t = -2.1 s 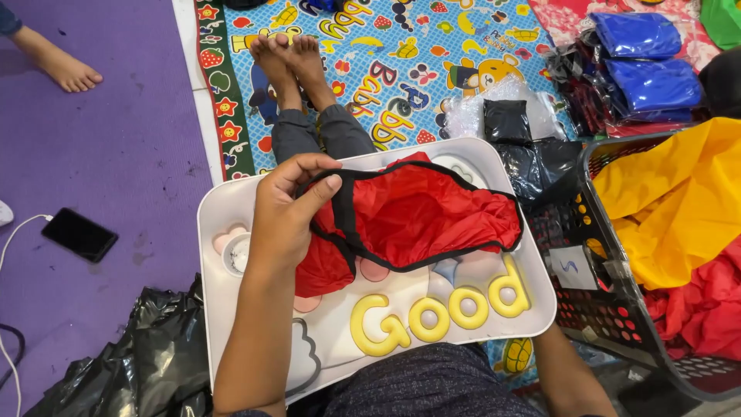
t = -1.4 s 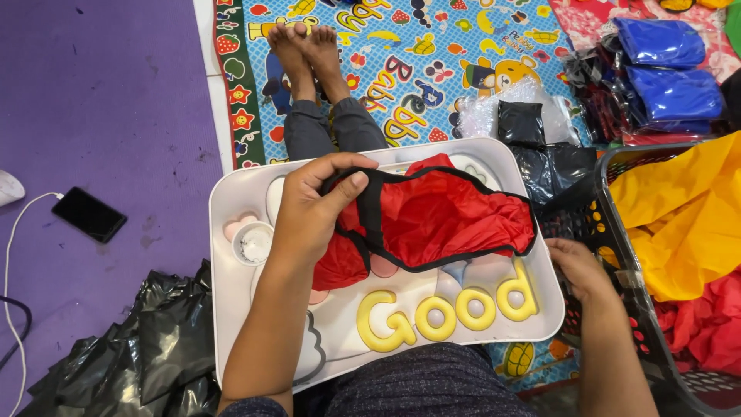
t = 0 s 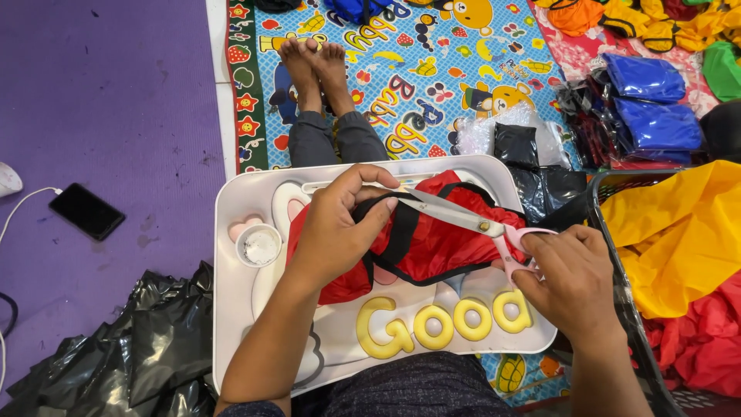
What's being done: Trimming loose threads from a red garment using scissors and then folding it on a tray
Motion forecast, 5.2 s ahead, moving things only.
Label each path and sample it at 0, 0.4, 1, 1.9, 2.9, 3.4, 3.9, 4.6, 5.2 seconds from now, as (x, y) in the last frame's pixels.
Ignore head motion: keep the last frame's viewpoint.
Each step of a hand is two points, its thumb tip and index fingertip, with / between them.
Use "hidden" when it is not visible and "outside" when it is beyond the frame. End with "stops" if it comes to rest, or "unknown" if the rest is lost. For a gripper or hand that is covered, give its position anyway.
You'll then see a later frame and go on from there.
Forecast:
red garment with black trim: (415, 237) (414, 237) (412, 237) (416, 239) (412, 241) (409, 213) (439, 210) (412, 224) (399, 220)
pink-handled scissors: (484, 226) (510, 224) (485, 228) (487, 233) (484, 235) (544, 184) (552, 158) (478, 235) (476, 242)
left hand: (390, 206)/(393, 185) (389, 205)/(395, 184) (388, 212)/(395, 187) (393, 210)/(399, 186) (400, 219)/(397, 184) (402, 209)/(406, 222) (436, 237)/(424, 226) (403, 202)/(407, 189) (392, 203)/(395, 185)
right hand: (517, 258)/(524, 240) (523, 265)/(531, 246) (518, 258)/(525, 247) (512, 271)/(522, 253) (507, 271)/(518, 252) (473, 258)/(497, 235) (458, 198)/(482, 197) (454, 295)/(478, 257) (501, 296)/(506, 271)

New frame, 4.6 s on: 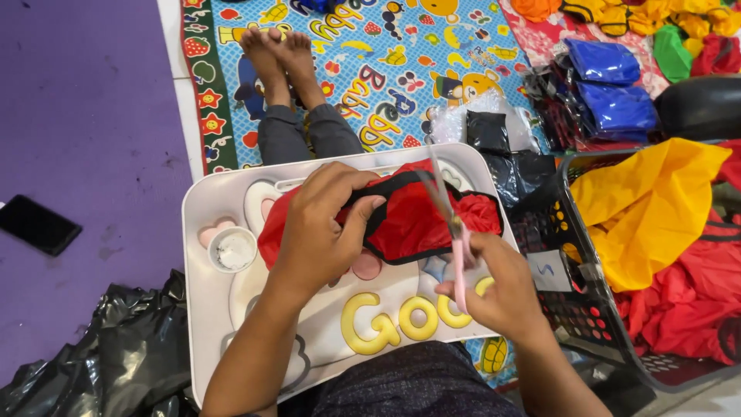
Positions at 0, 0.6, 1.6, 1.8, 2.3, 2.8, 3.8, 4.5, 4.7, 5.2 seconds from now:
red garment with black trim: (391, 218) (379, 214) (378, 218) (378, 217) (378, 222) (378, 223) (379, 226) (377, 233) (376, 236) (379, 240)
pink-handled scissors: (455, 224) (453, 231) (457, 234) (461, 232) (473, 236) (468, 233) (466, 235) (467, 239) (465, 241) (468, 245)
left hand: (382, 196)/(385, 182) (370, 197)/(373, 179) (369, 197)/(379, 178) (368, 198)/(380, 178) (369, 202)/(383, 179) (370, 202)/(386, 184) (371, 205)/(387, 190) (365, 207)/(387, 193) (366, 208)/(387, 195) (378, 216)/(381, 202)
right hand: (435, 285)/(456, 245) (480, 282)/(483, 258) (476, 279)/(486, 258) (487, 274)/(492, 254) (494, 283)/(501, 259) (488, 275)/(501, 256) (488, 273)/(498, 257) (483, 278)/(500, 265) (493, 278)/(497, 261) (492, 285)/(497, 265)

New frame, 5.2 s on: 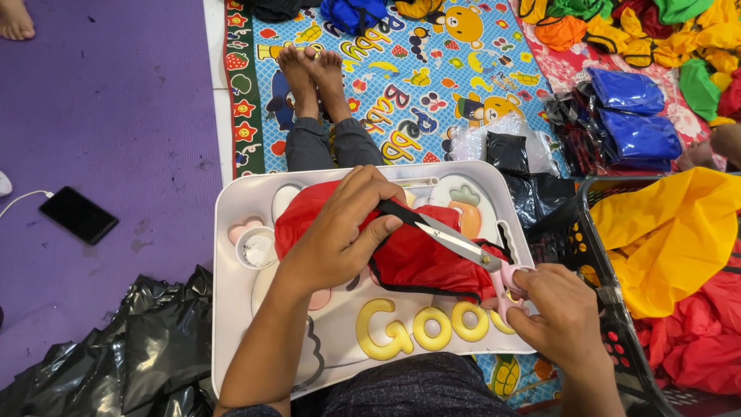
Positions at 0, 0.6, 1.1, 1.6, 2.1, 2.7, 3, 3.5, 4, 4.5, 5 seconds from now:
red garment with black trim: (399, 243) (400, 243) (392, 240) (393, 239) (398, 243) (405, 258) (412, 270) (416, 269) (413, 275) (414, 251) (426, 235)
pink-handled scissors: (484, 258) (490, 248) (486, 242) (479, 244) (479, 251) (482, 157) (494, 145) (501, 143) (479, 163) (535, 148) (619, 152)
left hand: (400, 220)/(404, 208) (399, 220)/(404, 205) (398, 215)/(399, 204) (397, 214)/(404, 200) (385, 200)/(393, 189) (409, 210)/(410, 211) (406, 216)/(418, 236) (405, 236)/(423, 232) (411, 229)/(420, 234) (353, 225)/(368, 212) (277, 208)/(268, 189)
right hand: (506, 299)/(512, 280) (517, 280)/(526, 268) (515, 271)/(523, 261) (495, 280)/(505, 270) (474, 298)/(492, 279) (432, 220)/(455, 199) (451, 211)/(466, 193) (460, 214)/(472, 197) (441, 234)/(456, 209) (483, 220)/(498, 200) (545, 209)/(570, 191)

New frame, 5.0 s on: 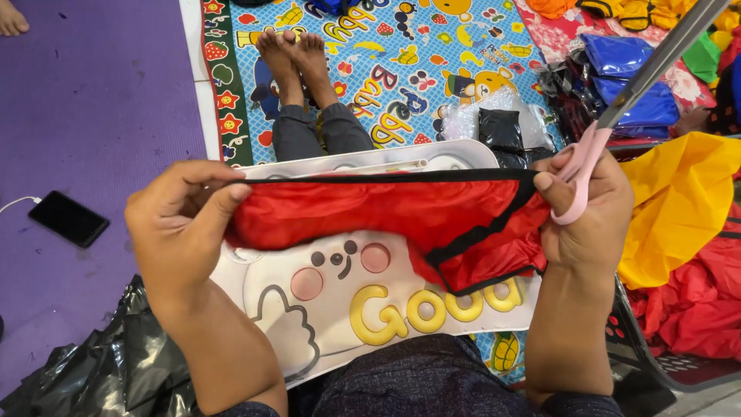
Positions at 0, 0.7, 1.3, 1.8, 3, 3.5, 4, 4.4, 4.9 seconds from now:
red garment with black trim: (411, 215) (400, 227) (339, 238) (361, 245) (393, 257) (374, 232) (370, 221) (371, 210) (382, 200)
pink-handled scissors: (611, 116) (518, 124) (556, 143) (475, 226) (501, 216) stops
left hand: (253, 196)/(241, 176) (259, 169)/(263, 148) (327, 269)/(347, 257) (351, 208)/(359, 212) (382, 213)/(385, 206) (328, 172)/(336, 189) (328, 165)/(344, 168) (318, 176)/(327, 167) (315, 168)/(327, 163)
right hand: (537, 181)/(562, 161) (477, 202)/(494, 173) (529, 206)/(537, 187) (479, 262)/(499, 256) (416, 251)/(428, 208) (425, 159)/(422, 161) (407, 145)/(399, 146) (408, 150)/(404, 159) (410, 139)/(402, 130)

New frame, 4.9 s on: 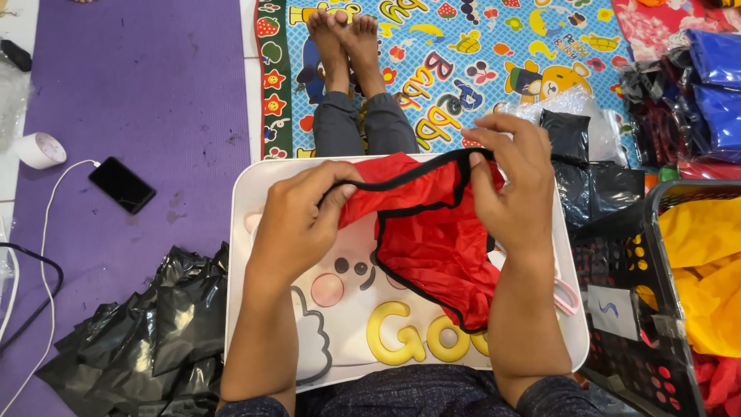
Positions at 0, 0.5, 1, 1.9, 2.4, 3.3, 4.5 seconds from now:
left hand: (347, 184)/(360, 179) (350, 204)/(354, 198) (311, 187)/(321, 221) (374, 211)/(393, 203) (326, 189)/(328, 220) (268, 183)/(262, 189) (353, 169)/(366, 182)
right hand: (461, 158)/(452, 147) (475, 170)/(465, 174) (513, 151)/(503, 162) (414, 209)/(422, 186) (484, 198)/(475, 213) (545, 171)/(546, 179) (452, 206)/(459, 186)

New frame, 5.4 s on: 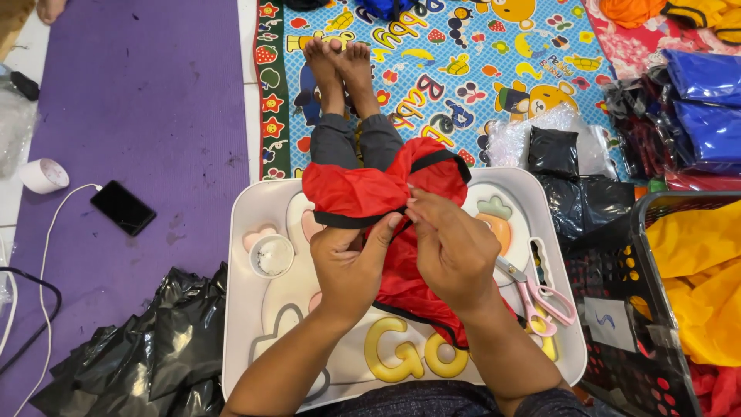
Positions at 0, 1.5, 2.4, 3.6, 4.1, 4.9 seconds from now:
red garment with black trim: (399, 220) (398, 220) (398, 226) (399, 242) (406, 249) (423, 264)
left hand: (401, 218)/(396, 202) (391, 212)/(387, 196) (398, 217)/(383, 214) (406, 218)/(387, 176) (399, 214)/(393, 184) (397, 222)/(384, 180)
right hand: (412, 203)/(409, 201) (416, 198)/(415, 197) (417, 199)/(417, 205) (418, 206)/(408, 191) (440, 221)/(433, 201) (556, 313)/(565, 300)

